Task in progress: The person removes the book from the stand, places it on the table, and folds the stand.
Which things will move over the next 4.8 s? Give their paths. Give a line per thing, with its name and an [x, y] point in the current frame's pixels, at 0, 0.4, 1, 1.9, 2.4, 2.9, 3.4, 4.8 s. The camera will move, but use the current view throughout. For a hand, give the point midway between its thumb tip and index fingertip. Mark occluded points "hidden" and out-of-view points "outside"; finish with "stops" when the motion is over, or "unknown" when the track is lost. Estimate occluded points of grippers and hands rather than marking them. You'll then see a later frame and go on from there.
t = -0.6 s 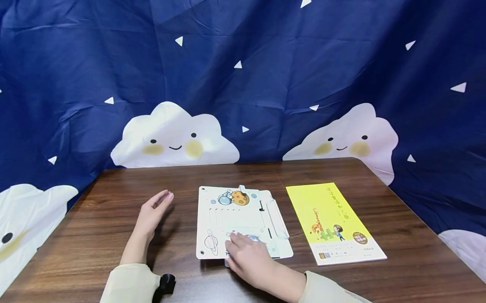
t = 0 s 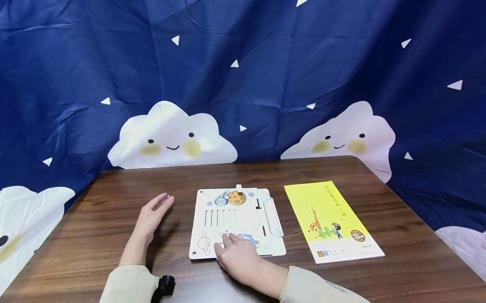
left hand: [175, 195] [176, 196] [179, 192] [199, 233] [203, 240] stops
right hand: [223, 249] [223, 250] [240, 227] [276, 221] [275, 222] [273, 222] [270, 224] [268, 228]

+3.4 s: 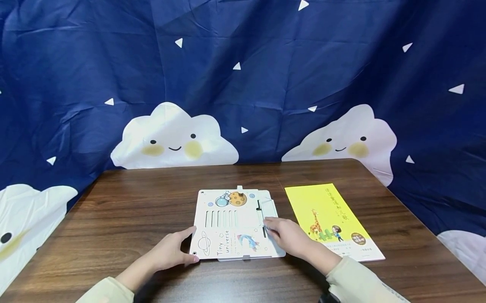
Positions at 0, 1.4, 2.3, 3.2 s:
left hand: [203, 243] [203, 243] [240, 244] unknown
right hand: [271, 226] [268, 229] [255, 190] unknown

